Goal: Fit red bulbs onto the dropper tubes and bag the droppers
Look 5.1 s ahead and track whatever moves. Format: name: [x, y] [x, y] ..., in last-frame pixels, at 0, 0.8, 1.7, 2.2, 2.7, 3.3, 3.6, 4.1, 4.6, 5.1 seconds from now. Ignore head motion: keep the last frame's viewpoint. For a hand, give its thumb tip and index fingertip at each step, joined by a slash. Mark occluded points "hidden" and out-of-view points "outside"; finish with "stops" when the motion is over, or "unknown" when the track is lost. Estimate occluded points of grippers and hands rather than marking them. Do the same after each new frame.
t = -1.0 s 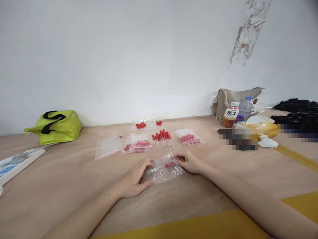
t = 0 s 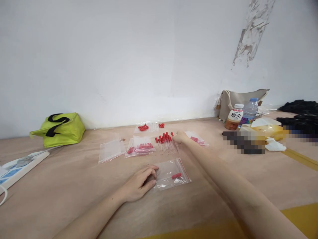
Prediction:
dropper with red bulb: hidden [180, 163] [172, 173] hidden hidden hidden hidden hidden hidden hidden
dropper with red bulb: hidden hidden [176, 143] [181, 138] [191, 152] [177, 167] [172, 172] [170, 167] stops
dropper with red bulb: hidden hidden hidden hidden hidden hidden hidden hidden [170, 140] [194, 151]
left hand: [155, 181]/[157, 181] [157, 182]/[162, 169] [156, 182]/[164, 174] [156, 182]/[163, 175] [156, 182]/[164, 175] [157, 183]/[162, 167] [156, 183]/[164, 171] [157, 182]/[165, 174] [157, 183]/[165, 174] [156, 182]/[164, 171]

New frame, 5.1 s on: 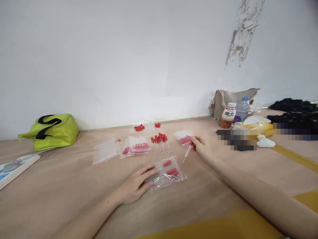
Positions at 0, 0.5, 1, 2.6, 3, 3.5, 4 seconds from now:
dropper with red bulb: [189, 150] [188, 150] [178, 157] hidden hidden hidden hidden
dropper with red bulb: hidden hidden hidden hidden [175, 136] [190, 153] [189, 155]
left hand: [151, 183]/[159, 171] [152, 182]/[159, 168] [152, 182]/[159, 170] [153, 184]/[163, 174] stops
right hand: [190, 136]/[192, 139] [193, 139]/[194, 142] [183, 149]/[185, 150] unknown

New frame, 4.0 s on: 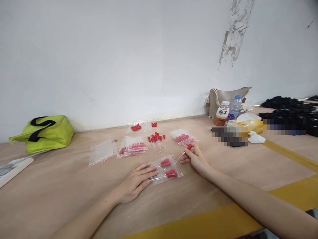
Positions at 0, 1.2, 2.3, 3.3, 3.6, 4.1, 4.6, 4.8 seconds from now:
clear zip bag: [164, 171] [170, 173] [176, 136] stops
clear zip bag: [103, 153] [103, 153] [103, 150] [116, 181] [142, 181] [152, 172] stops
dropper with red bulb: [185, 153] [169, 166] hidden hidden hidden hidden hidden hidden
dropper with red bulb: hidden hidden hidden [172, 137] [183, 150] [182, 152] [179, 153] [177, 155]
left hand: [150, 181]/[159, 173] [153, 187]/[163, 174] [107, 155]/[104, 152] [131, 162]/[128, 164] [144, 176]/[148, 171] [163, 179]/[166, 163] unknown
right hand: [184, 149]/[187, 146] [172, 162]/[175, 164] [180, 137]/[186, 132] [170, 136]/[171, 127] [181, 149]/[183, 138] [182, 148]/[187, 143] [180, 149]/[184, 144] [176, 151]/[181, 147]

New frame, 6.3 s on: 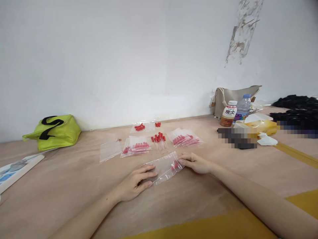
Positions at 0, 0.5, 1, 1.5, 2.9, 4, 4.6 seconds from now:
dropper with red bulb: hidden hidden hidden hidden [183, 152] [166, 170] [166, 170]
left hand: [151, 183]/[159, 175] [150, 181]/[157, 173] [150, 181]/[157, 173] [150, 180]/[157, 170] [150, 180]/[156, 168] [150, 181]/[157, 171] [151, 181]/[157, 171]
right hand: [180, 161]/[177, 167] [177, 169]/[180, 168] [178, 168]/[179, 164] [170, 142]/[170, 142] [183, 148]/[187, 146] [171, 143]/[171, 144] [163, 129]/[164, 132]

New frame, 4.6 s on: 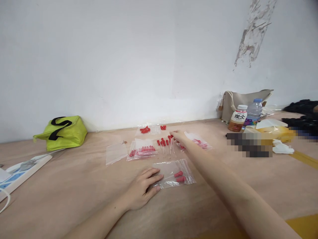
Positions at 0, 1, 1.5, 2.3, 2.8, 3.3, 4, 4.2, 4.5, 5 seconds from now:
dropper with red bulb: [172, 141] [193, 158] [176, 171] [174, 171] hidden hidden hidden hidden hidden hidden
dropper with red bulb: hidden hidden hidden hidden [186, 141] [191, 156] [175, 168] hidden hidden hidden
left hand: [159, 188]/[165, 177] [157, 185]/[165, 178] [159, 185]/[165, 171] [159, 185]/[164, 173] [158, 185]/[164, 177] [159, 186]/[164, 175] [159, 185]/[164, 171] [159, 186]/[166, 174] [158, 186]/[166, 177] [158, 186]/[166, 178]
right hand: [169, 133]/[171, 136] [197, 149]/[201, 152] [183, 168]/[185, 167] [176, 145]/[175, 142] [186, 140]/[187, 131] [192, 153]/[197, 150] [181, 167]/[177, 168] [185, 166]/[181, 168] [178, 149]/[178, 145] [166, 146]/[165, 144]

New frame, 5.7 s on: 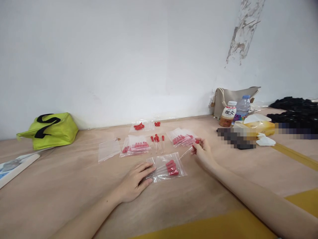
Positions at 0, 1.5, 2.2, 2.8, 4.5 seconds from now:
clear zip bag: [166, 167] [166, 167] [173, 162] [175, 136] [180, 136]
clear zip bag: [109, 150] [109, 150] [109, 150] [109, 148] [149, 176]
dropper with red bulb: [191, 147] [166, 161] hidden hidden hidden
left hand: [151, 179]/[158, 169] [151, 180]/[158, 167] [151, 182]/[159, 168] [110, 156]/[109, 153] [153, 182]/[159, 169]
right hand: [193, 144]/[196, 140] [175, 153]/[175, 157] [180, 149]/[181, 152] [177, 131]/[176, 132] [162, 137]/[162, 134]

